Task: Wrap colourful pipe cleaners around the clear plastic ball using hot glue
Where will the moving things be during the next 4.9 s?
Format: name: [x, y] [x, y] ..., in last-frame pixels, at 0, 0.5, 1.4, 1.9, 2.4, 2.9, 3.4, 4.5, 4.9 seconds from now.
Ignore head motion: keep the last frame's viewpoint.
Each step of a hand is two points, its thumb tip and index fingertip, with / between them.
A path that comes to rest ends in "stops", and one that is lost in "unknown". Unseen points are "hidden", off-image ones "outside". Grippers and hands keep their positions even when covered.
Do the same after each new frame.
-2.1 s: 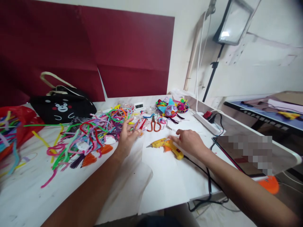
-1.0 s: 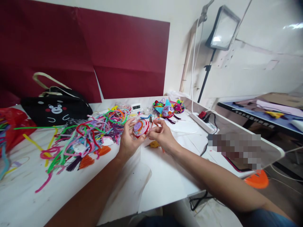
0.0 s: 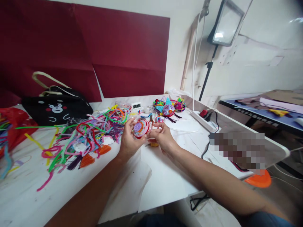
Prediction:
plastic ball wrapped in pipe cleaners: [142, 129] [139, 127] [98, 115] [99, 115] [109, 116] [131, 123] [137, 125] stops
light purple pipe cleaner: hidden hidden hidden hidden [135, 121] [142, 123] [146, 127] [145, 127] [144, 128]
left hand: [146, 135]/[135, 118] [144, 132]/[132, 118] [102, 114]/[85, 111] [104, 115]/[88, 112] [112, 118]/[98, 111] [136, 127]/[124, 113] [142, 132]/[130, 114] [144, 133]/[132, 115] [144, 133]/[132, 116]
right hand: [147, 135]/[156, 125] [146, 133]/[150, 126] [135, 135]/[131, 139] [118, 139]/[118, 142] [131, 118]/[136, 117] [146, 123]/[146, 124] [149, 126]/[148, 129] [150, 128]/[148, 131] [148, 130]/[146, 132]

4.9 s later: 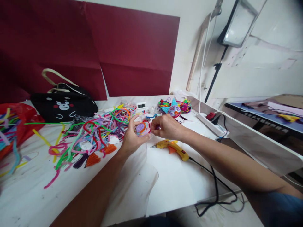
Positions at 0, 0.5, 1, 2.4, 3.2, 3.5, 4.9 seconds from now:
plastic ball wrapped in pipe cleaners: [143, 128] [143, 128] [145, 129] [148, 130] [149, 131] [150, 131] [155, 137]
light purple pipe cleaner: [151, 129] [152, 129] [154, 130] [155, 135] [156, 136] [158, 137] [161, 143]
left hand: [150, 134]/[138, 116] [150, 134]/[139, 115] [150, 136]/[141, 116] [152, 138]/[149, 122] [154, 140]/[149, 121] [155, 140]/[149, 121] [158, 148]/[155, 118]
right hand: [155, 131]/[152, 133] [155, 130]/[154, 131] [157, 127]/[157, 130] [157, 131]/[160, 133] [157, 134]/[161, 135] [156, 138]/[162, 136] [164, 140]/[164, 129]

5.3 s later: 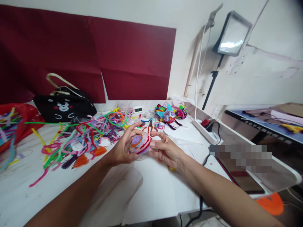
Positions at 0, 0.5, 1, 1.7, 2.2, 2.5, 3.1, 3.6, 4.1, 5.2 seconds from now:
plastic ball wrapped in pipe cleaners: [141, 143] [143, 140] [147, 136] [149, 133] [146, 137] [145, 138] [143, 139] [143, 140] [143, 141] [144, 143]
light purple pipe cleaner: [146, 151] [148, 147] [151, 142] [152, 140] [150, 144] [150, 144] [149, 145] [149, 144] [150, 146] [151, 147]
left hand: [142, 156]/[143, 123] [142, 156]/[142, 122] [140, 143]/[139, 123] [138, 131]/[132, 131] [152, 147]/[146, 127] [151, 148]/[148, 132] [149, 146]/[146, 132] [148, 147]/[146, 133] [147, 148]/[147, 135] [147, 152]/[147, 138]
right hand: [149, 145]/[152, 134] [151, 144]/[154, 133] [154, 137]/[159, 129] [154, 135]/[161, 128] [149, 144]/[157, 131] [147, 147]/[156, 133] [147, 145]/[154, 135] [147, 143]/[152, 141] [149, 142]/[152, 143] [147, 145]/[154, 146]

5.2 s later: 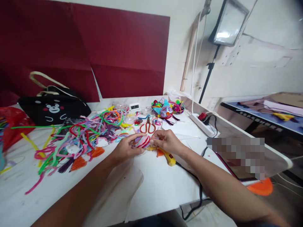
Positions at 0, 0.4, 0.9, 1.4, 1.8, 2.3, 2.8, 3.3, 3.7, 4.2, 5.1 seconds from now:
right hand: [146, 143]/[152, 143] [147, 144]/[152, 141] [148, 144]/[153, 139] [148, 140]/[153, 133] [151, 138]/[155, 131] [146, 144]/[156, 132] [145, 146]/[153, 133] [146, 146]/[152, 133] [144, 146]/[149, 138] [144, 146]/[150, 140] [144, 145]/[154, 134]

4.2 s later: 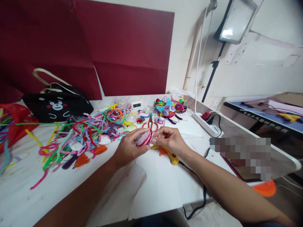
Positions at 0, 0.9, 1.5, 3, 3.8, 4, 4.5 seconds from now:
plastic ball wrapped in pipe cleaners: [144, 137] [143, 136] [145, 137] [147, 134] [148, 133] stops
light purple pipe cleaner: [152, 141] [151, 140] [152, 139] [158, 127] [159, 126] stops
left hand: [149, 145]/[150, 131] [150, 143]/[148, 130] [151, 144]/[150, 130] [150, 144]/[148, 127] stops
right hand: [148, 144]/[154, 138] [147, 143]/[157, 132] [146, 146]/[151, 145] [153, 133]/[154, 139] [151, 136]/[152, 139] [151, 134]/[154, 137] [152, 132]/[155, 135]

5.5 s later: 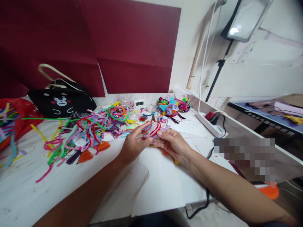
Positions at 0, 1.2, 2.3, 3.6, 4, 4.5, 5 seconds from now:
plastic ball wrapped in pipe cleaners: [153, 129] [153, 130] [149, 131] [140, 125] [134, 124] [135, 122] [138, 125]
yellow hot glue gun: [168, 153] [168, 153] [168, 153] [166, 145] [165, 140] [172, 126] [170, 133]
left hand: [154, 137]/[150, 124] [154, 141]/[151, 125] [155, 139]/[148, 126] [145, 129]/[139, 120] [141, 126]/[135, 118] [141, 127]/[135, 119] [143, 128]/[137, 121]
right hand: [156, 132]/[161, 137] [158, 129]/[161, 132] [153, 130]/[156, 136] [168, 155]/[172, 151] [169, 149]/[173, 147] [165, 136]/[171, 132] [163, 143]/[166, 138]

